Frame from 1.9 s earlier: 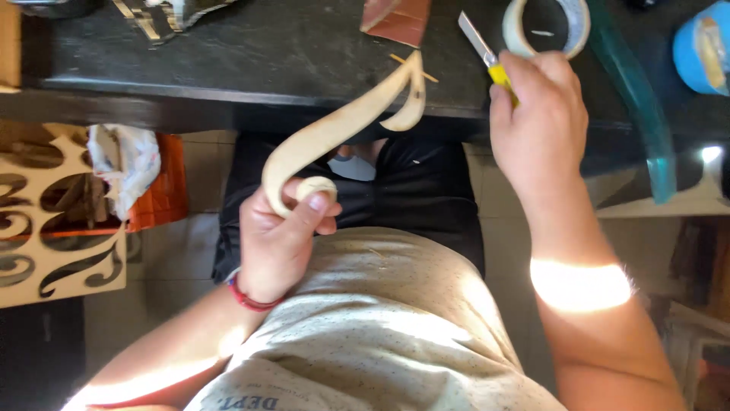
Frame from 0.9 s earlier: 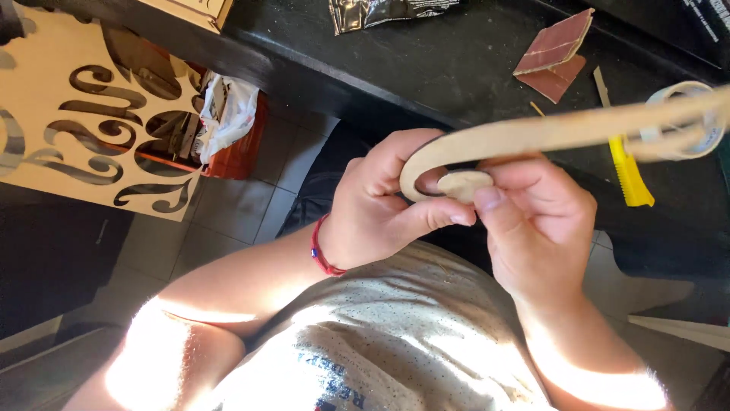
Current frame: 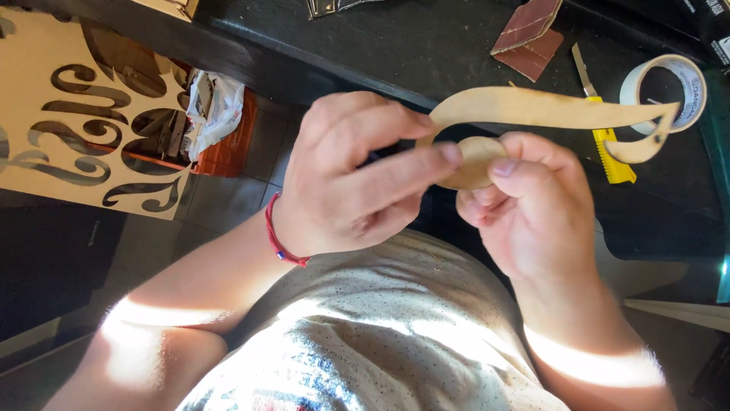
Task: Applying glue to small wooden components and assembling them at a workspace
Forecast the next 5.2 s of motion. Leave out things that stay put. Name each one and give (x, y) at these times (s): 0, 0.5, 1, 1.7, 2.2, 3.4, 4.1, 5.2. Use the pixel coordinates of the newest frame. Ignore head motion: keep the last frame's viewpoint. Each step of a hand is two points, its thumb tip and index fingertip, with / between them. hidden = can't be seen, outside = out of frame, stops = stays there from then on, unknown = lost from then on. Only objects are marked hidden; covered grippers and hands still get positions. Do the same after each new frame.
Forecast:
curved wooden scroll piece: (542, 110) (546, 184) (550, 299) (533, 309) (346, 146) outside hidden hidden
small engraved wooden box: (171, 7) (171, 7) (171, 7) (171, 7) (171, 7) outside outside outside
left hand: (418, 161)/(453, 155) (442, 212)/(453, 189) (442, 246)/(450, 236) (424, 249)/(451, 237) (189, 167)/(203, 148) outside outside outside
right hand: (494, 170)/(494, 190) (481, 290)/(466, 270) (465, 262)/(484, 252) (459, 271)/(468, 257) (350, 161)/(363, 88) (140, 2)/outside outside outside

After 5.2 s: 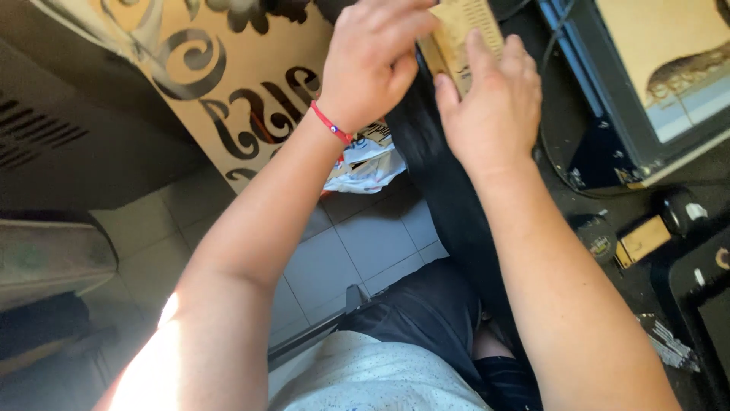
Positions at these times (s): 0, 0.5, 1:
small engraved wooden box: (462, 43) (467, 36) (496, 57)
right hand: (440, 79)/(476, 30) (443, 72)/(480, 24) (382, 165)/(412, 98)

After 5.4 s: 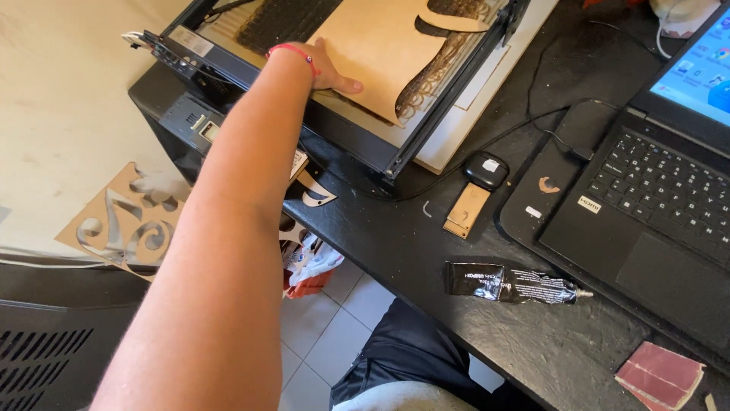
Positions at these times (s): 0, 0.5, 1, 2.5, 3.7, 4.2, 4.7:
translucent green ruler: hidden hidden outside hidden (442, 340) outside (311, 117)
left hand: (363, 91)/(320, 37) (311, 159)/(300, 114) (406, 316)/(411, 326) outside (427, 409)/(449, 352) (368, 384)/(384, 366) (259, 99)/(310, 78)

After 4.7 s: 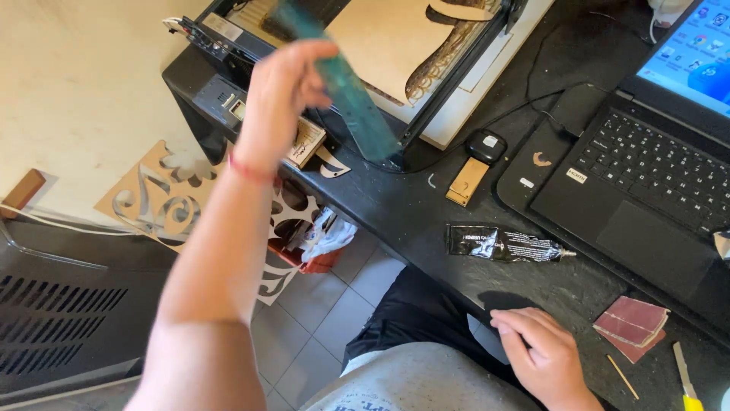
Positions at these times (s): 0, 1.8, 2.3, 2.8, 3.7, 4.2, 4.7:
translucent green ruler: (339, 82) hidden (408, 47) (410, 46) (404, 36) (415, 56) (419, 49)

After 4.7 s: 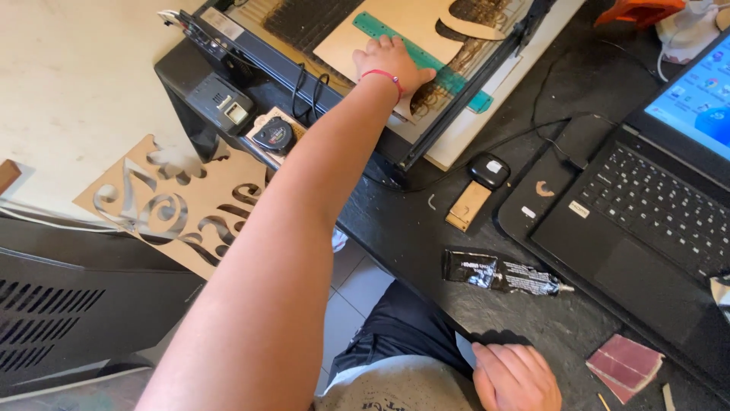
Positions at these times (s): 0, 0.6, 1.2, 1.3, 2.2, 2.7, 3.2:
translucent green ruler: (422, 62) (422, 48) (423, 49) (423, 48) (433, 53) (418, 77) (399, 82)
left hand: (434, 67)/(393, 35) (432, 55)/(393, 24) (429, 55)/(391, 22) (429, 54)/(392, 21) (429, 53)/(396, 23) (421, 68)/(396, 39) (407, 79)/(380, 53)

